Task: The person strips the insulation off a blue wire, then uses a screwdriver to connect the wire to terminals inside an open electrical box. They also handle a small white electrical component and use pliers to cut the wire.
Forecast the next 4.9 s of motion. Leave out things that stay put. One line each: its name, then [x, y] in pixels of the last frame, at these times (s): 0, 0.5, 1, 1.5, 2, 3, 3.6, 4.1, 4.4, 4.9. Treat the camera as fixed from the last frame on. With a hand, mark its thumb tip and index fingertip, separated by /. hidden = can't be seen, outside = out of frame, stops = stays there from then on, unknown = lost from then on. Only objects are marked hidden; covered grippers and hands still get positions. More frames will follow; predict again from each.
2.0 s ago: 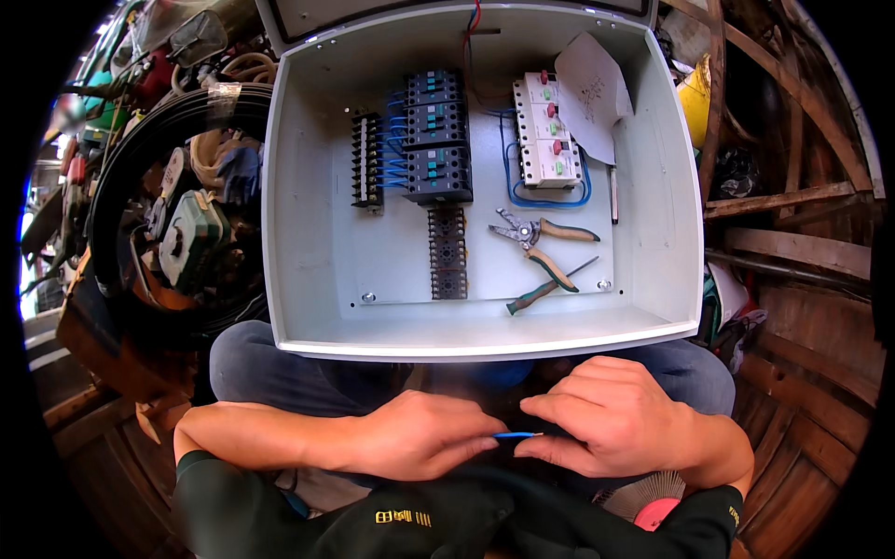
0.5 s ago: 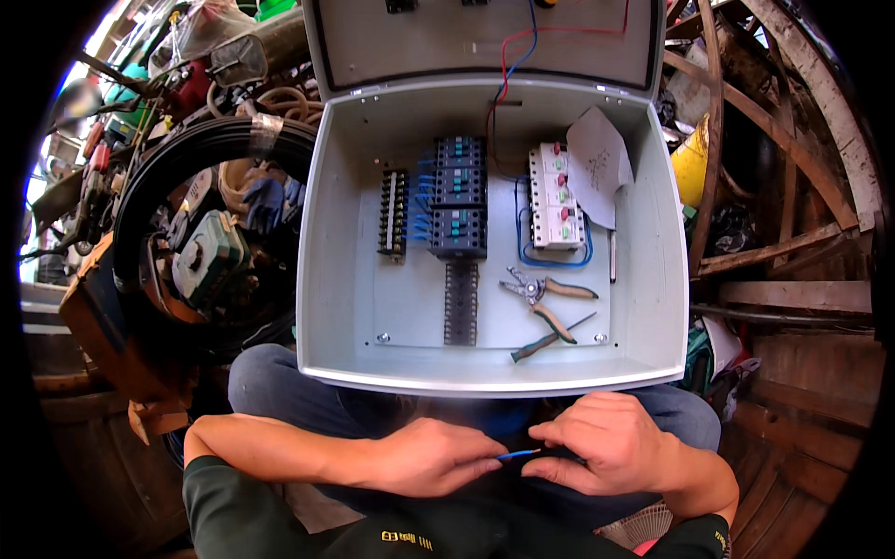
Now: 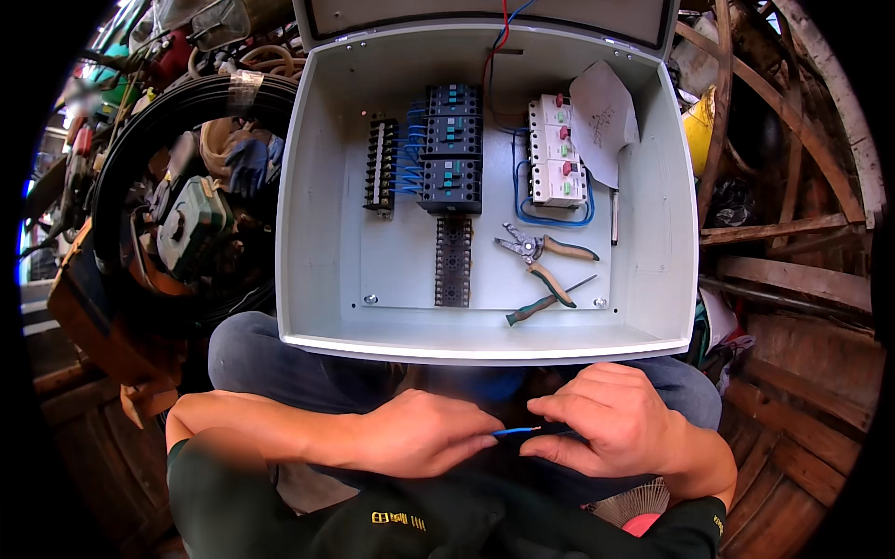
blue wire: [515, 432] [499, 420] [500, 427] [499, 437] [487, 432] hidden hidden hidden hidden hidden
left hand: [487, 448]/[497, 432] [480, 435]/[491, 420] [486, 443]/[487, 433] [486, 455]/[492, 444] [476, 449]/[482, 438] [475, 383]/[469, 372] [491, 380]/[477, 368] [474, 411]/[471, 399] [480, 411]/[473, 404] [488, 426]/[472, 422]
right hand: [532, 450]/[541, 409] [631, 361]/[645, 328] [540, 309]/[542, 299] [649, 201]/[656, 189] [642, 196]/[651, 188] [821, 138]/[815, 146] [779, 39]/[800, 41] unknown

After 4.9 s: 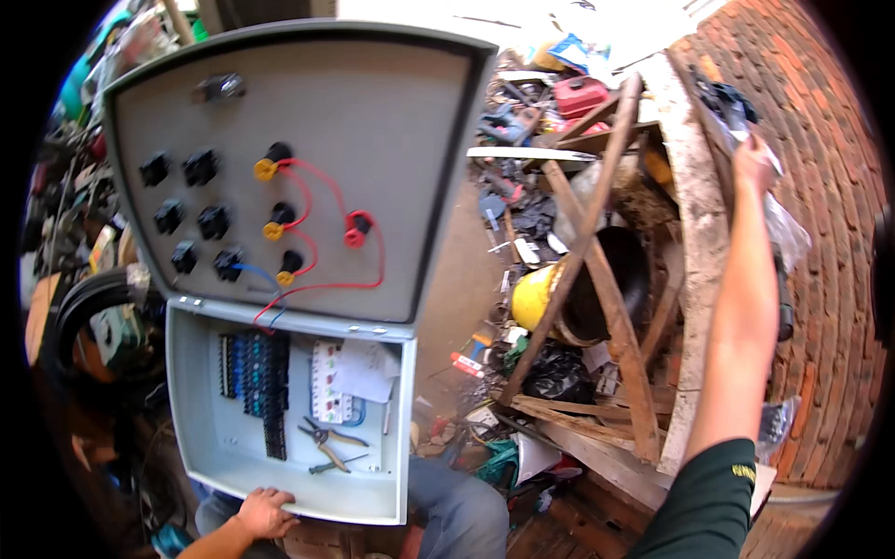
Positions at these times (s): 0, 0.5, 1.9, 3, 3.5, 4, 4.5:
white timer relay with clear cover: [741, 131] hidden [305, 539] [287, 537] stops
left hand: [296, 527]/[289, 522] [302, 527]/[293, 522] [301, 544]/[302, 516] [285, 539]/[290, 509] [290, 537]/[296, 503] stops

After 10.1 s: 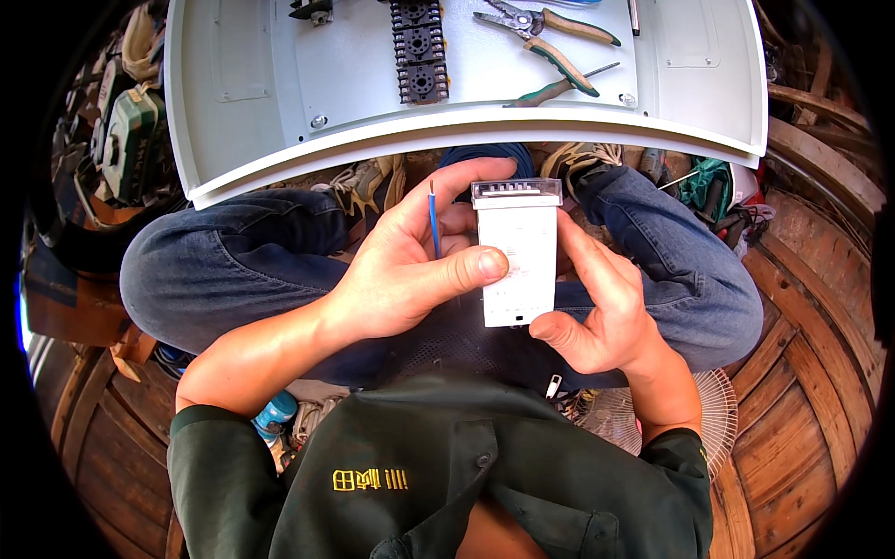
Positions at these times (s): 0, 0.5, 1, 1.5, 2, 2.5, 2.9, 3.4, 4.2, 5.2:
blue wire: [434, 224] [434, 223] [434, 223] [435, 223] [436, 223] [434, 224] [432, 225] [431, 226] [429, 256] [239, 276]
white timer relay with clear cover: [517, 253] [518, 252] [518, 252] [518, 251] [517, 252] [517, 252] [518, 252] [514, 236] [681, 264] [625, 27]

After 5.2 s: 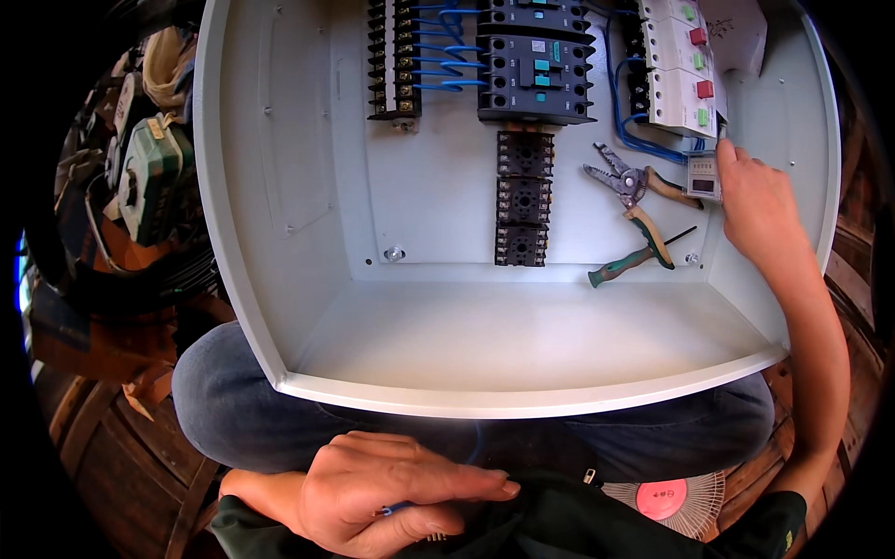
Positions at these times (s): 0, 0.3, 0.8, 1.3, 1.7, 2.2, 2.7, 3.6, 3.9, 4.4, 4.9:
blue wire: [396, 509] [409, 499] [409, 485] [435, 494] [449, 489] [495, 496] [524, 515] [523, 501] [522, 494] [524, 492] [527, 486]
green-handled screwdriver: [639, 257] [639, 257] [639, 257] [639, 257] [639, 257] [639, 257] [617, 263] [797, 440] [788, 458] [783, 462] [782, 467]
left hand: [443, 502]/[483, 474] [458, 503]/[486, 468] [442, 496]/[462, 476] [480, 510]/[499, 492] [464, 486]/[511, 466] [506, 514]/[548, 479] [516, 537]/[551, 523] [520, 525]/[546, 511] [520, 518]/[546, 505] [521, 515]/[547, 505] [521, 509]/[546, 499]
right hand: [745, 204]/[730, 165] [728, 213]/[733, 165] [727, 339]/[760, 271] [700, 409]/[732, 335] [697, 406]/[725, 340] [658, 297]/[653, 274] [642, 265]/[638, 254] [803, 461]/[836, 429] [788, 481]/[824, 444] [782, 481]/[818, 448] [777, 489]/[815, 451]

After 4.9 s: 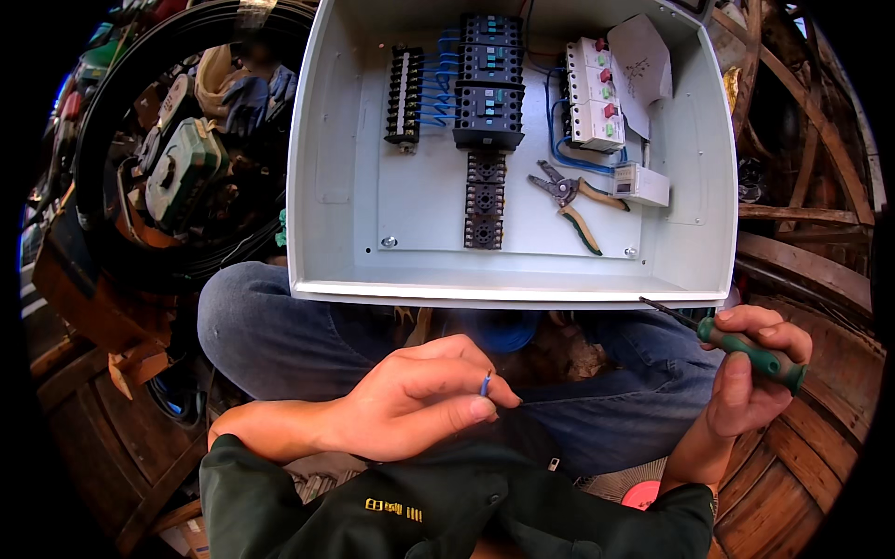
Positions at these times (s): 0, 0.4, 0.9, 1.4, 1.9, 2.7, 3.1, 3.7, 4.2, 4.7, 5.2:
blue wire: [485, 386] [481, 385] [340, 380] [428, 30] [469, 98] [480, 108] [477, 108] [476, 110] [504, 109] stops
green-handled screwdriver: [730, 342] [727, 340] [688, 207] [678, 141] hidden hidden hidden hidden hidden hidden hidden
left hand: [482, 410]/[505, 405] [480, 408]/[503, 402] [273, 354]/[344, 329] outside outside outside outside outside outside outside outside
right hand: [736, 362]/[768, 331] [727, 359]/[764, 329] [691, 194]/[699, 181] [674, 140]/[686, 127] unknown

